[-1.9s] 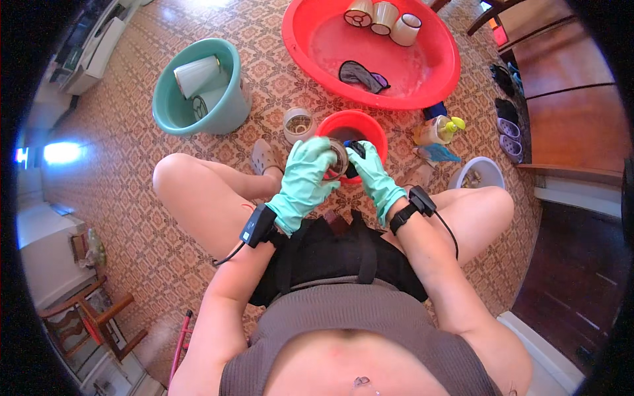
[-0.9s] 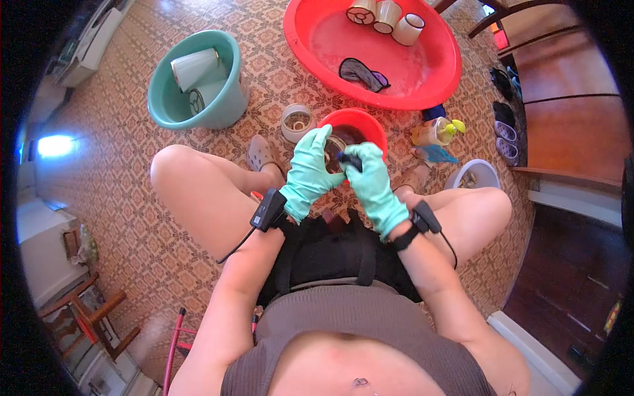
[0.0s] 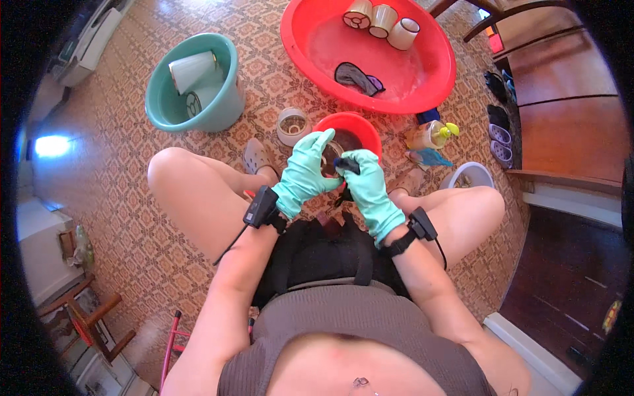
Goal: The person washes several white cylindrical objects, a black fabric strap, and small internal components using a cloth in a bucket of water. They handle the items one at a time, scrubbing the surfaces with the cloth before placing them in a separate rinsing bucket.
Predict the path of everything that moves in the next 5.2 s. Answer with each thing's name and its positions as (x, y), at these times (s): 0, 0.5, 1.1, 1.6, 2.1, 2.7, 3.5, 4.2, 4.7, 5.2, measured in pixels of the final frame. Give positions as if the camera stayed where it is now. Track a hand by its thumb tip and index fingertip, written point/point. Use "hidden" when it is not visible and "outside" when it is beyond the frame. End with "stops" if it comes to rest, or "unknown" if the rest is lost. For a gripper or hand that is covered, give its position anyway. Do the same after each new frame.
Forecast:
white pleated lampshade with gold trim: (330, 160) (333, 161) (326, 156) (313, 92) (318, 90) (292, 74) (293, 92) (339, 116) (332, 152) (343, 162)
blue and black cleaning cloth: (347, 165) (349, 150) (428, 70) (422, 60) (416, 65) (407, 133) (365, 167) (479, 116) (349, 160) (352, 169)
cream pleated lampshade with gold trim: (403, 34) (403, 34) (403, 34) (403, 34) (408, 41) (366, 113) (339, 145) (355, 144) stops
left hand: (340, 174)/(333, 127) (343, 179)/(326, 127) (328, 165)/(306, 126) (308, 118)/(294, 72) (315, 113)/(303, 72) (289, 83)/(266, 47) (296, 90)/(265, 59) (339, 117)/(326, 73) (342, 167)/(339, 123) (348, 174)/(358, 126)
right hand: (341, 164)/(344, 152) (331, 156)/(341, 139) (414, 41)/(420, 40) (414, 46)/(424, 30) (415, 43)/(419, 45) (394, 97)/(381, 103) (359, 138)/(355, 143) (465, 108)/(467, 97) (342, 158)/(348, 146) (349, 156)/(354, 153)

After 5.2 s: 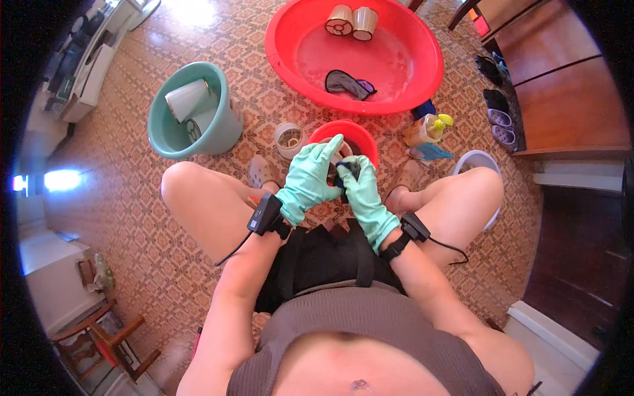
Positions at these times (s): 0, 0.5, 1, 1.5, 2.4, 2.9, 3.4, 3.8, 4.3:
white pleated lampshade with gold trim: (334, 169) (351, 162) (342, 159) (339, 158) (342, 158) (341, 155) (342, 156) (339, 154) (336, 155)
blue and black cleaning cloth: (346, 175) (364, 160) (357, 164) (352, 174) (353, 171) (349, 168) (357, 149) (350, 147) (348, 147)
left hand: (341, 180)/(342, 133) (353, 171)/(367, 128) (350, 163)/(334, 125) (355, 164)/(339, 126) (350, 169)/(340, 130) (341, 163)/(336, 123) (349, 169)/(333, 129) (350, 169)/(342, 126) (342, 170)/(341, 123)
right hand: (341, 162)/(345, 159) (366, 140)/(368, 139) (353, 154)/(358, 152) (358, 146)/(363, 148) (353, 140)/(359, 141) (347, 147)/(354, 147) (343, 131)/(352, 132) (338, 127)/(349, 127) (339, 125)/(346, 127)

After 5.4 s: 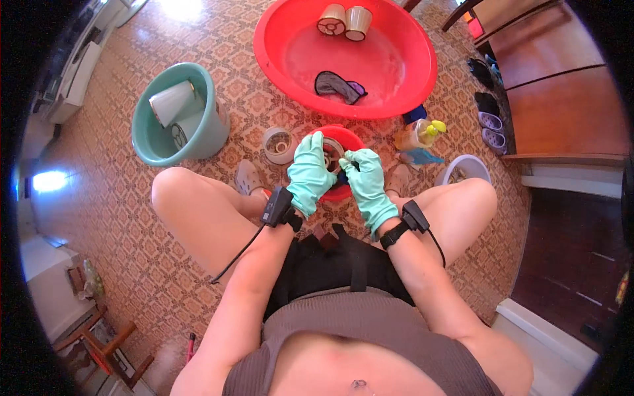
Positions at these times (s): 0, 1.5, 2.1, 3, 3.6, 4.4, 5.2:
white pleated lampshade with gold trim: (330, 159) (328, 161) (335, 160) (331, 164) (335, 165) (327, 163) (356, 159)
blue and black cleaning cloth: (344, 173) (345, 155) (347, 154) (344, 156) (341, 157) (340, 177) hidden
left hand: (339, 168)/(318, 129) (338, 173)/(330, 125) (344, 169)/(322, 128) (333, 176)/(334, 129) (343, 171)/(326, 133) (334, 168)/(319, 136) (339, 181)/(333, 132)
right hand: (342, 155)/(347, 153) (343, 133)/(345, 134) (336, 137)/(338, 134) (335, 134)/(338, 131) (334, 140)/(336, 135) (334, 155)/(337, 152) (336, 168)/(332, 158)

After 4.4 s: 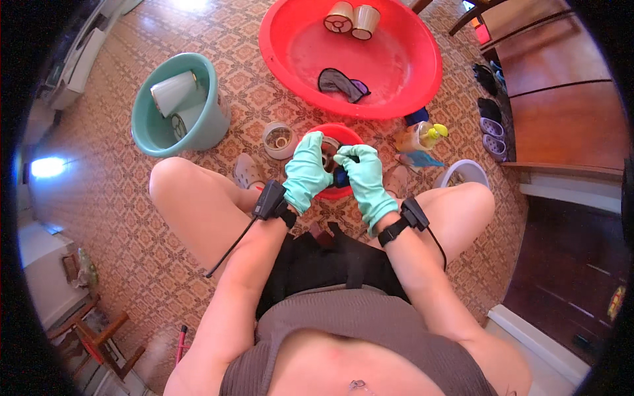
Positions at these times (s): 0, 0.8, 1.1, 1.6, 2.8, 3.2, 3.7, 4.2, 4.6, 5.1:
white pleated lampshade with gold trim: (329, 159) (358, 158) (329, 159) (333, 151) (334, 150) (340, 154) (334, 147) (332, 157) (330, 152) (325, 153)
blue and black cleaning cloth: (342, 174) hidden hidden (355, 165) (341, 155) (346, 139) (336, 162) (335, 145) (351, 144) (327, 132)
left hand: (336, 165)/(323, 132) (341, 178)/(337, 129) (341, 179)/(327, 131) (342, 167)/(330, 121) (338, 159)/(331, 121) (343, 162)/(336, 122) (335, 159)/(330, 123) (339, 162)/(333, 124) (345, 169)/(318, 123) (344, 161)/(325, 121)
right hand: (337, 152)/(340, 150) (337, 165)/(334, 155) (327, 170)/(323, 160) (358, 164)/(360, 157) (346, 147)/(351, 147) (348, 122)/(348, 124) (346, 150)/(344, 156) (334, 123)/(336, 127) (352, 120)/(355, 126) (337, 114)/(345, 113)

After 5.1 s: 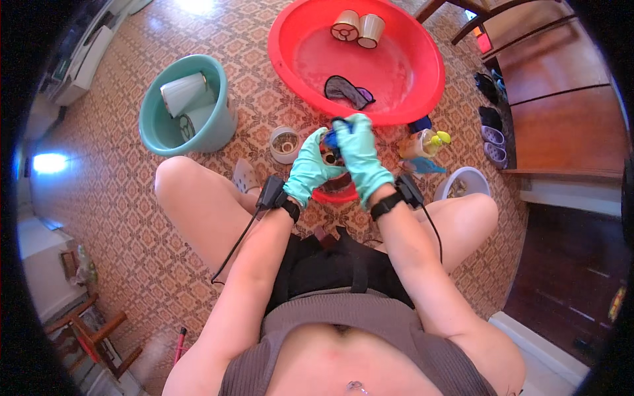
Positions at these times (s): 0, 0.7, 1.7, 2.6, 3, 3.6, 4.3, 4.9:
white pleated lampshade with gold trim: (332, 157) (344, 165) (331, 148) (336, 161) stops
blue and black cleaning cloth: (335, 137) (355, 144) hidden (351, 131) (346, 130) (345, 132) (356, 165) (351, 169)
left hand: (351, 165)/(333, 125) (352, 136)/(351, 127) (322, 148)/(326, 130) (324, 151)/(331, 132) (324, 152)/(331, 131) (325, 153)/(335, 137) stops
right hand: (345, 119)/(353, 118) (362, 119)/(362, 116) (333, 162)/(332, 156) (339, 130)/(342, 129) (334, 133)/(338, 127) (333, 133)/(334, 132) (355, 151)/(361, 152) (352, 150)/(357, 155)

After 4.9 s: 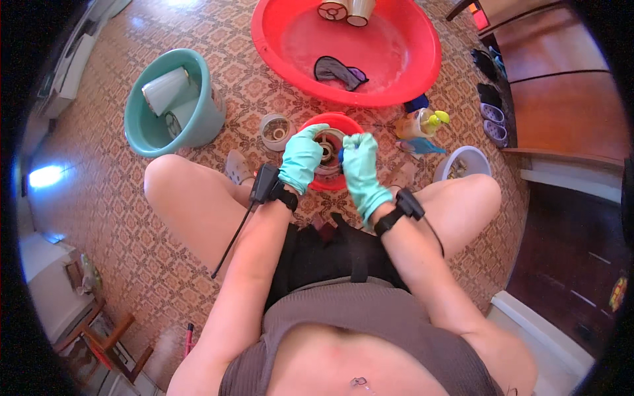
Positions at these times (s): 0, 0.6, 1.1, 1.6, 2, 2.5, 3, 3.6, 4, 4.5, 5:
blue and black cleaning cloth: (342, 155) (337, 164) (333, 171) (355, 152) (345, 158) (352, 149) (348, 141) (352, 152) (354, 128) (349, 128) (338, 137)
left hand: (316, 143)/(326, 126) (314, 138)/(322, 122) (313, 135)/(320, 120) (328, 129)/(313, 119) (325, 123)/(324, 119) (322, 122)/(324, 118) (316, 123)/(321, 117) (316, 123)/(318, 120) (317, 126)/(322, 121) (318, 126)/(322, 121) (318, 132)/(325, 130)
right hand: (342, 135)/(348, 139) (318, 130)/(321, 124) (343, 146)/(347, 151) (351, 124)/(351, 129) (340, 135)/(344, 138) (361, 122)/(365, 129) (337, 132)/(344, 129) (349, 139)/(354, 135) (340, 126)/(343, 128) (333, 124)/(338, 124) (334, 132)/(340, 131)

